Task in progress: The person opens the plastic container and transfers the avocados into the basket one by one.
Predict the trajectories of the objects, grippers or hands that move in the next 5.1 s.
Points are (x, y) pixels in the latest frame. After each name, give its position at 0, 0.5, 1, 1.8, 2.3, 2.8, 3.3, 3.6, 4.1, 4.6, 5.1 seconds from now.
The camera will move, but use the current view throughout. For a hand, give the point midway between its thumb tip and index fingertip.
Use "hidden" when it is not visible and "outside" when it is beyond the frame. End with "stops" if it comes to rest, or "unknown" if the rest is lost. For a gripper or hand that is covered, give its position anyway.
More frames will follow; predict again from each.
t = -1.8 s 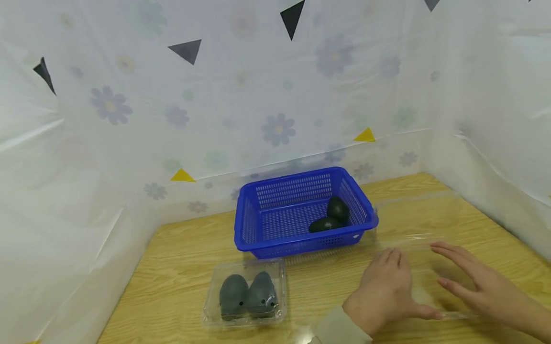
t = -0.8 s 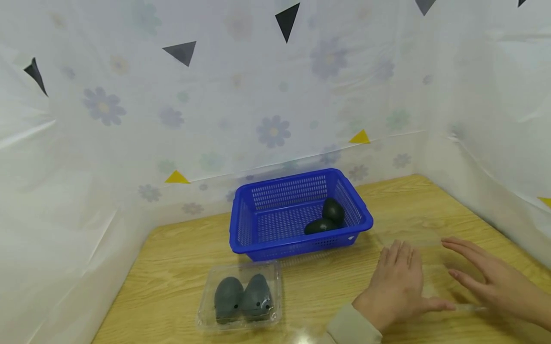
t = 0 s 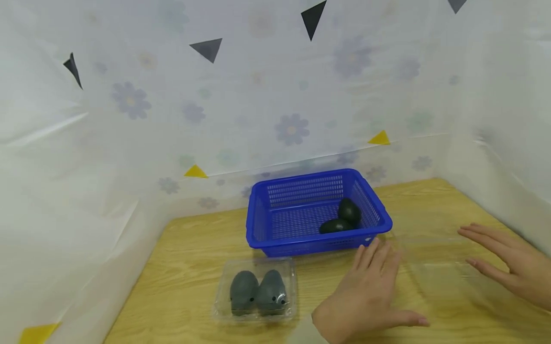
clear plastic clamshell avocado container: (257, 290) (257, 290) (257, 290) (257, 290) (257, 290) (259, 291) (266, 288) (271, 288) (284, 284) (298, 283) (311, 283)
dark green avocado: (272, 291) (272, 291) (272, 291) (272, 291) (272, 291) (271, 292) (275, 290) (281, 290) (296, 287) (311, 285) (326, 284)
dark green avocado: (244, 291) (244, 291) (244, 291) (244, 291) (244, 291) (246, 292) (251, 291) (258, 290) (272, 287) (286, 286) (300, 284)
left hand: (418, 284) (380, 279) (345, 279) (301, 290) (273, 297) (253, 291) (259, 289) (266, 289) (280, 288) (295, 287) (311, 286)
right hand: (464, 244) (426, 248) (383, 270) (337, 295) (309, 297) (276, 293) (283, 290) (289, 290) (304, 290) (318, 288) (335, 285)

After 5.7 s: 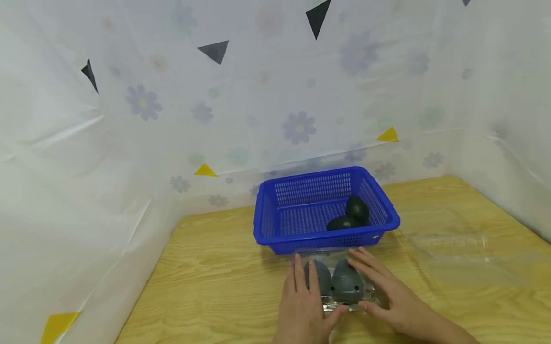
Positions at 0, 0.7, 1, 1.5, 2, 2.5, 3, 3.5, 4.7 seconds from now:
dark green avocado: (347, 281) (366, 278) stops
left hand: (331, 283) (367, 300) (384, 301) (386, 296) (383, 293) (389, 298) (388, 296) (394, 288) (340, 296)
right hand: (356, 281) (384, 271) (382, 288) (384, 299) (384, 303) (388, 307) stops

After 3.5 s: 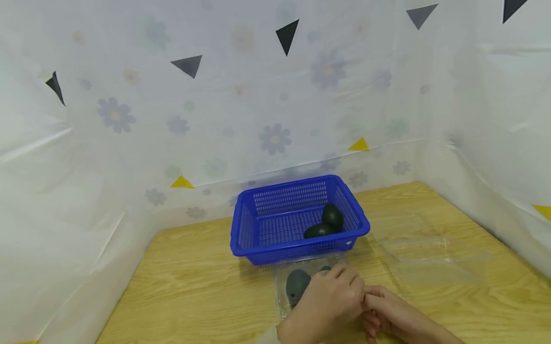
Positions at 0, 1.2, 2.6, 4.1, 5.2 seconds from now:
left hand: (363, 291) (315, 302) (315, 293) (290, 260) (307, 290)
right hand: (362, 308) (362, 309) (362, 318) stops

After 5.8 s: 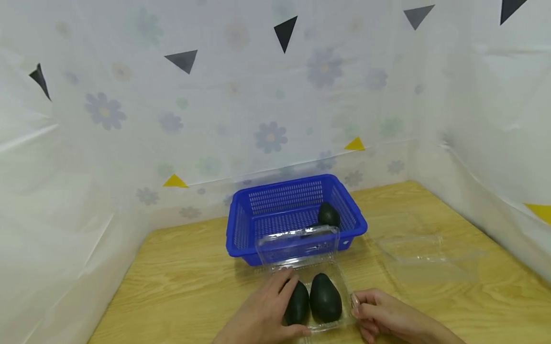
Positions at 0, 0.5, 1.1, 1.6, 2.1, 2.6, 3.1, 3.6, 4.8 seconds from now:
dark green avocado: (325, 298) (325, 298) (326, 297) (321, 297) (321, 297) (321, 299) (325, 294) (329, 288) (349, 267)
right hand: (362, 317) (358, 305) (328, 284) (315, 294) (312, 299) (312, 300) (315, 295) (320, 289) (339, 268)

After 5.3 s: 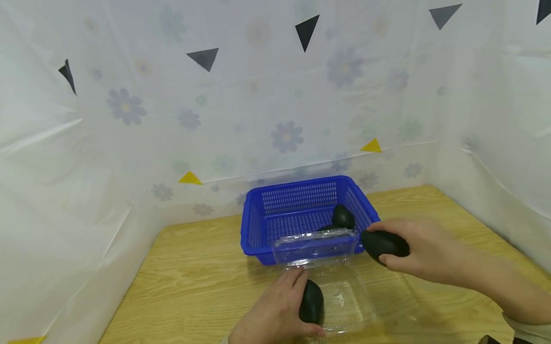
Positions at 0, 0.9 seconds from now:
dark green avocado: (385, 247) (365, 215)
right hand: (375, 245) (359, 217)

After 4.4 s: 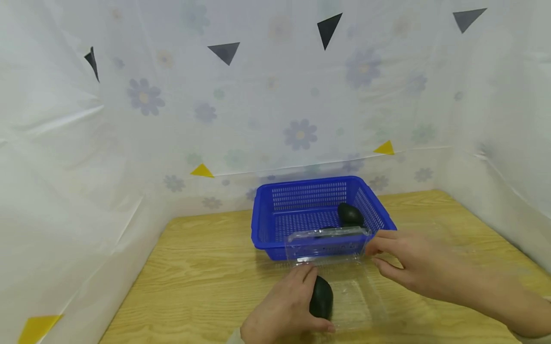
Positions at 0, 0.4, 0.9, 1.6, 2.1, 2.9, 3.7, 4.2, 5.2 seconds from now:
dark green avocado: (320, 299) (320, 299) (320, 299) (320, 299) (323, 297) (327, 300) (331, 300) (330, 299) (336, 291)
right hand: (372, 262) (353, 278) (336, 290) (327, 299) (333, 298) (334, 299) (325, 296) (321, 296) (329, 290)

